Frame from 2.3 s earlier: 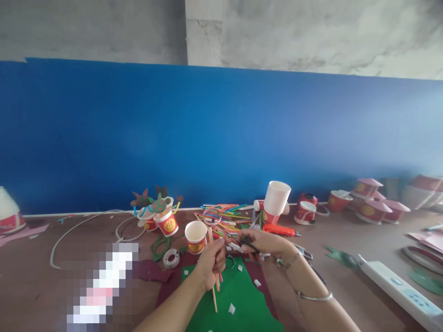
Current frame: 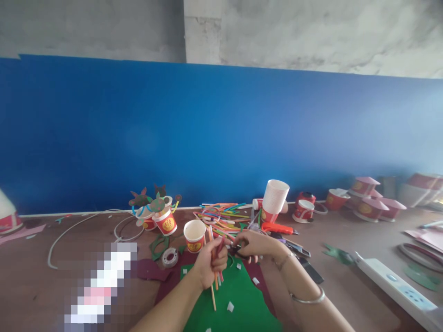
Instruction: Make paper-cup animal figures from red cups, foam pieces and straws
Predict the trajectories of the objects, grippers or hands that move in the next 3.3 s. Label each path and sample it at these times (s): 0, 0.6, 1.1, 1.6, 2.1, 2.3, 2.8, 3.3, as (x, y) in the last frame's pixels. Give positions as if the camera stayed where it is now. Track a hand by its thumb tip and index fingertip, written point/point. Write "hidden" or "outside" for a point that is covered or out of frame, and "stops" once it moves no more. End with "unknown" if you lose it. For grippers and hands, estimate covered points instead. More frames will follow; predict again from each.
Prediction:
bunch of pink and orange straws: (214, 261) (218, 262) (217, 264) (218, 264) (219, 266) (219, 266) (219, 270) (223, 265)
black-handled scissors: (237, 246) (240, 263) stops
left hand: (223, 238)/(228, 243) (226, 240)/(231, 248) (230, 246)/(235, 256) (229, 246)/(233, 257) (232, 252)/(237, 260) (233, 252)/(236, 261) (232, 251)/(234, 263) (228, 239)/(237, 247)
right hand: (238, 255)/(234, 251) (224, 236)/(226, 246) (219, 231)/(221, 245) (221, 238)/(224, 250) (219, 235)/(220, 245) (218, 237)/(215, 235) (217, 240)/(215, 241) (224, 235)/(223, 237)

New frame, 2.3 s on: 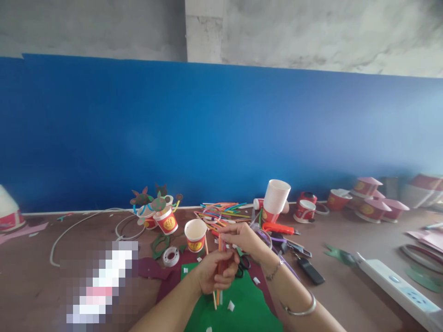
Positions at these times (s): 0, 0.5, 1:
left hand: (233, 252)/(237, 261) (233, 250)/(235, 262) (229, 238)/(238, 246)

